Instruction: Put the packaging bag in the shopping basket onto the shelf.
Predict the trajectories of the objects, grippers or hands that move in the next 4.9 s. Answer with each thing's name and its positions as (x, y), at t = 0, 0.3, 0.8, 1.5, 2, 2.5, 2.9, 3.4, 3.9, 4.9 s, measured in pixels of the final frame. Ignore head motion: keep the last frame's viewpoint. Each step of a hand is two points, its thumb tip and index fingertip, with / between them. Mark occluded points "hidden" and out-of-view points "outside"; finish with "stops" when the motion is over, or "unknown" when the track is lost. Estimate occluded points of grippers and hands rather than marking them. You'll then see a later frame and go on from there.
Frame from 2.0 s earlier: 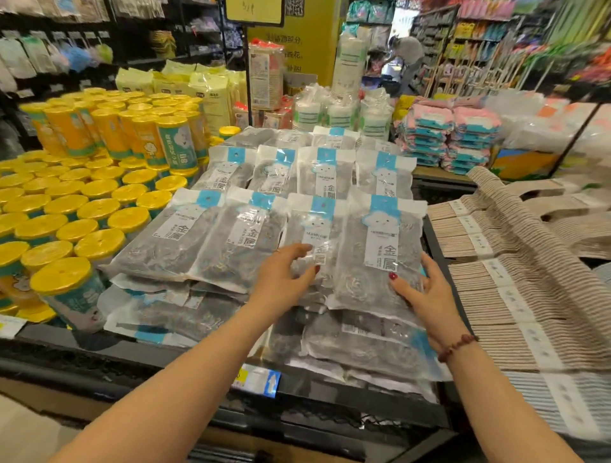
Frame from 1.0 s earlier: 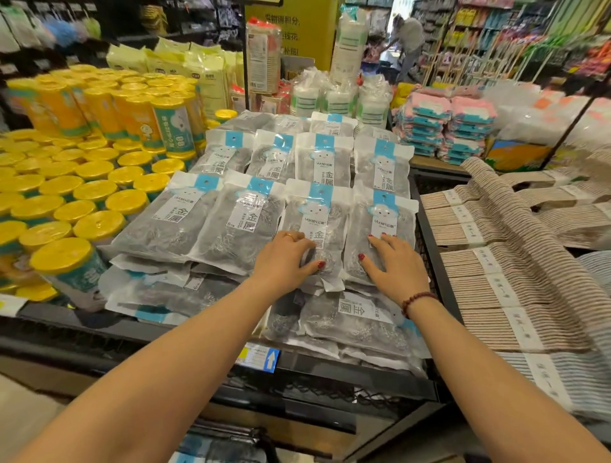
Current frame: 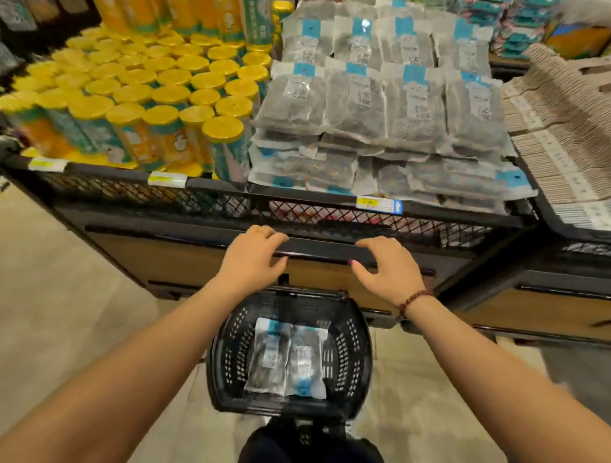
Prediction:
gray scourer bag with blue label: (269, 356) (269, 356) (269, 356) (270, 351) (273, 354) (269, 348) (253, 331) (222, 274) (252, 180) (309, 28)
gray scourer bag with blue label: (306, 361) (306, 361) (306, 361) (305, 359) (305, 361) (313, 359) (315, 354) (321, 312) (350, 226) (418, 102)
left hand: (288, 254)/(287, 232) (272, 291)/(269, 272) (260, 339)/(252, 326) (271, 358)/(257, 353) (278, 357)/(266, 356) (268, 356)/(265, 347) (252, 342)/(246, 326) (225, 298)/(212, 239) (261, 202)/(225, 140) (306, 30)/(285, 6)
right hand: (350, 260)/(355, 245) (340, 291)/(343, 277) (312, 338)/(320, 331) (303, 363)/(317, 363) (300, 361)/(307, 360) (309, 359)/(314, 354) (312, 355)/(316, 345) (320, 313)/(328, 298) (358, 215)/(368, 205) (424, 80)/(419, 80)

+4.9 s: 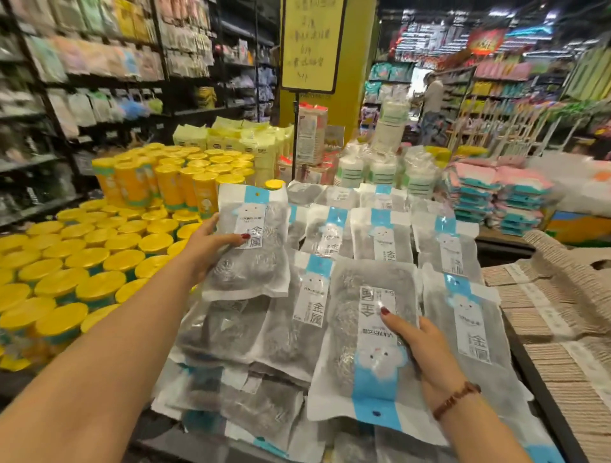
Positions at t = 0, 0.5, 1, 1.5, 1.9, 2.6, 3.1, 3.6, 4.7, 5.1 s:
gray scourer bag with blue label: (249, 241) (264, 218) (284, 232) (287, 231) (277, 230) stops
gray scourer bag with blue label: (372, 344) (365, 327) (362, 320) (361, 325) (362, 320) (357, 259) (347, 279) (372, 223) (335, 233) (337, 235)
left hand: (248, 241)/(234, 214) (264, 216)/(243, 193) (283, 225)/(276, 211) (288, 234)/(283, 220) (327, 272)/(318, 256) (322, 274)/(324, 253) (314, 252)/(325, 238) (324, 302)/(318, 275) (331, 330)/(317, 303) (290, 314)/(288, 286)
right hand: (380, 316)/(378, 308) (370, 304)/(370, 298) (366, 308)/(373, 299) (359, 303)/(365, 297) (368, 296)/(370, 292) (381, 246)/(437, 211) (395, 271)/(384, 253) (402, 237)/(401, 240) (319, 264)/(324, 245) (301, 275)/(305, 256)

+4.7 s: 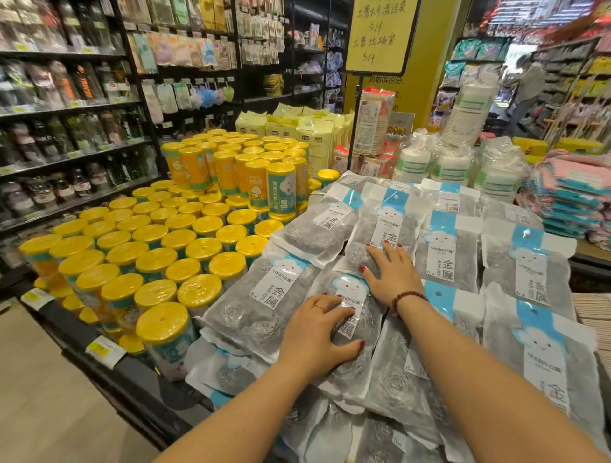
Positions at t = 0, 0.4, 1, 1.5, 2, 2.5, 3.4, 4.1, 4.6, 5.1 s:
left hand: (365, 341)/(355, 308) (320, 318)/(322, 287) outside/(148, 441) outside outside outside outside outside outside unknown
right hand: (362, 265)/(370, 244) (337, 277)/(345, 256) outside outside outside outside outside outside unknown

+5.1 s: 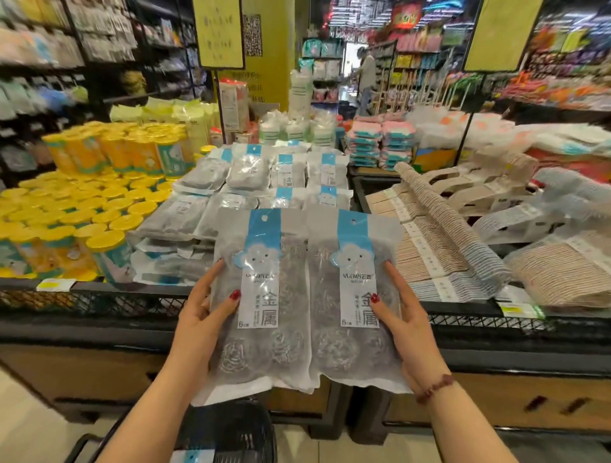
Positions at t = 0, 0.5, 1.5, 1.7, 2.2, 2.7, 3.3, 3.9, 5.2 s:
gray scourer bag with blue label: (260, 301) (274, 228) (250, 166) (256, 167) (273, 162) (302, 153) (332, 160) (330, 158) hidden
gray scourer bag with blue label: (355, 298) (346, 235) (287, 161) (286, 169) (290, 166) (288, 169) stops
left hand: (239, 295)/(226, 261) (257, 233)/(243, 210) (232, 184)/(221, 169) (237, 186)/(225, 171) (252, 178)/(242, 164) (285, 165)/(276, 147) (285, 215)/(281, 209) (283, 222)/(278, 213) (80, 388)/(74, 364)
right hand: (371, 299)/(385, 262) (356, 232)/(366, 206) (285, 168)/(298, 150) (283, 178)/(294, 158) (285, 172)/(284, 163) (305, 183)/(309, 165) (337, 175)/(345, 169) (322, 184)/(323, 174) (164, 354)/(163, 333)

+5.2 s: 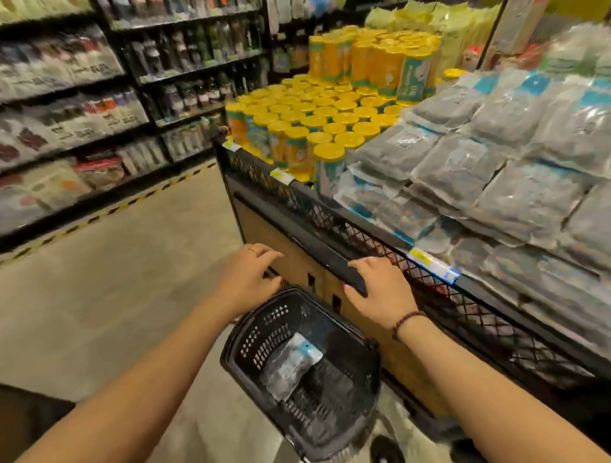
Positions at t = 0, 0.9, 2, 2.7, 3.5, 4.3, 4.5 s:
gray scourer bag with blue label: (291, 366) (291, 366) (293, 365) (298, 288) (351, 153) (400, 132) (415, 126)
left hand: (281, 275)/(282, 252) (274, 341)/(267, 331) (286, 368)/(281, 367) (268, 284)/(276, 295) (334, 175)/(336, 161) (388, 136)/(385, 140) (403, 129)/(397, 135)
right hand: (344, 286)/(348, 264) (302, 355)/(313, 348) (289, 370)/(294, 375) (295, 300)/(309, 296) (389, 187)/(399, 184) (485, 199)/(507, 186) (485, 200)/(505, 189)

